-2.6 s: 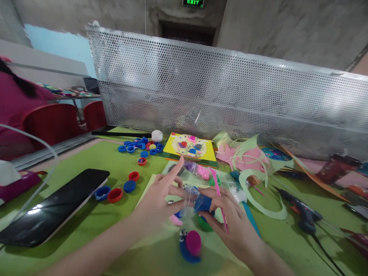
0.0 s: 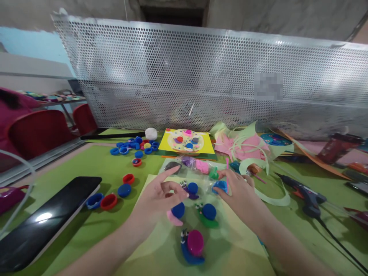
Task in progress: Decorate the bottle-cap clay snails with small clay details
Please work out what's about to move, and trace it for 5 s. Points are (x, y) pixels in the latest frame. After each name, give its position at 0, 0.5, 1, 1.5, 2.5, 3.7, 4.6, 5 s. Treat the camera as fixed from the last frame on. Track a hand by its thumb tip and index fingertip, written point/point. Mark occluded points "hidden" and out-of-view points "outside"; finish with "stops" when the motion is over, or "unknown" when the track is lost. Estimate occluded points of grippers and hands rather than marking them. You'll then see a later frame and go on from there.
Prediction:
pink plastic sculpting tool: (227, 178) (226, 181) (228, 183) (237, 185) (228, 200) (227, 205) (224, 205) (223, 204)
left hand: (189, 191)/(177, 167) (184, 185)/(179, 170) (190, 194)/(175, 170) (191, 194)/(174, 168) (194, 204)/(185, 173) (197, 217)/(189, 180) (199, 221)/(191, 184) (199, 223)/(195, 187)
right hand: (218, 185)/(218, 182) (215, 187)/(216, 183) (216, 185)/(215, 183) (234, 181)/(217, 182) (226, 189)/(214, 192) (226, 201)/(218, 210) (223, 198)/(218, 209) (225, 199)/(221, 207)

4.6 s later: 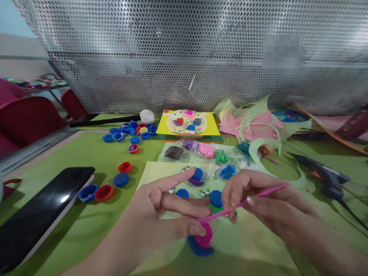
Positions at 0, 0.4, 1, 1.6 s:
pink plastic sculpting tool: (244, 203) (243, 203) (242, 204) (236, 204)
left hand: (208, 222)/(194, 171) (208, 226)/(199, 175) (209, 231)/(198, 175) (210, 236)/(203, 180)

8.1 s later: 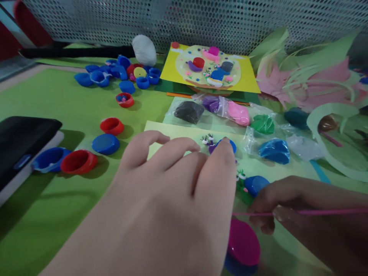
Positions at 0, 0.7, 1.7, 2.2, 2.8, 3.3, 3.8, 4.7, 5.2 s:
plastic bag of blue clay: (271, 150) (271, 150) (292, 148) (314, 174) hidden hidden hidden hidden hidden
pink plastic sculpting tool: hidden (297, 214) (308, 122) (316, 120) hidden hidden hidden hidden hidden
left hand: (202, 172)/(225, 164) (207, 176)/(227, 148) (214, 176)/(255, 134) (227, 159)/(240, 76) unknown

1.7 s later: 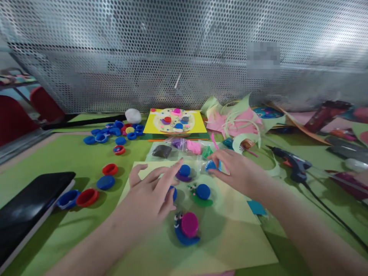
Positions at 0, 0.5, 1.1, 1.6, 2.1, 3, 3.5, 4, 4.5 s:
plastic bag of blue clay: (211, 166) (199, 175) (192, 188) (191, 191) (187, 195) (184, 205) (197, 182) (209, 163) (205, 163)
pink plastic sculpting tool: (217, 151) (208, 152) (212, 174) (215, 176) (212, 182) (211, 186) (226, 168) (225, 153) (224, 157)
left hand: (169, 187)/(183, 163) (170, 176)/(164, 147) (167, 182)/(162, 148) (167, 184)/(166, 149) (172, 188)/(158, 143) (170, 191)/(149, 146) (163, 167)/(138, 146) (173, 178)/(147, 144) (164, 168)/(147, 147)
right hand: (210, 171)/(213, 170) (204, 176)/(208, 179) (199, 186)/(210, 197) (198, 190)/(209, 202) (198, 195)/(204, 209) (193, 204)/(205, 216) (204, 180)/(215, 189) (214, 163)/(218, 163) (210, 165)/(214, 168)

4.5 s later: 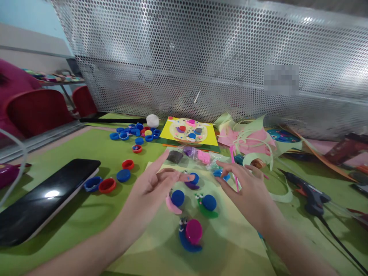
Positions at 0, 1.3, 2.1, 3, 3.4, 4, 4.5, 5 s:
pink plastic sculpting tool: (235, 170) (238, 181) (245, 196) (246, 194) (247, 194) (246, 194) (248, 219) (246, 219)
left hand: (181, 170)/(166, 150) (192, 185)/(166, 150) (195, 188)/(174, 159) (191, 181)/(171, 159) (194, 199)/(167, 157) (187, 179)/(176, 163) (191, 181)/(185, 170) (192, 181)/(177, 167)
right hand: (220, 176)/(224, 179) (233, 182)/(218, 169) (243, 191)/(230, 199) (243, 188)/(232, 198) (244, 188)/(232, 199) (241, 185)/(229, 196) (233, 217)/(222, 214) (231, 218)/(219, 217)

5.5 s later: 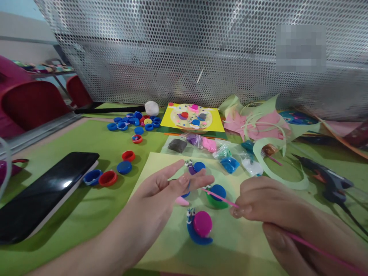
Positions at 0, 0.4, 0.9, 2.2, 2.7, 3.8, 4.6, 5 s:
pink plastic sculpting tool: (273, 225) (250, 223) (251, 222) (245, 189) (255, 178) (262, 180) (258, 181) (253, 186)
left hand: (192, 169)/(190, 163) (189, 169)/(192, 171) (197, 171)/(196, 172) unknown
right hand: (248, 216)/(234, 221) (249, 236)/(222, 222) (231, 218)/(221, 219) (242, 176)/(231, 192) (251, 167)/(241, 181) (254, 168)/(245, 183) (248, 167)/(239, 184) (246, 174)/(236, 195)

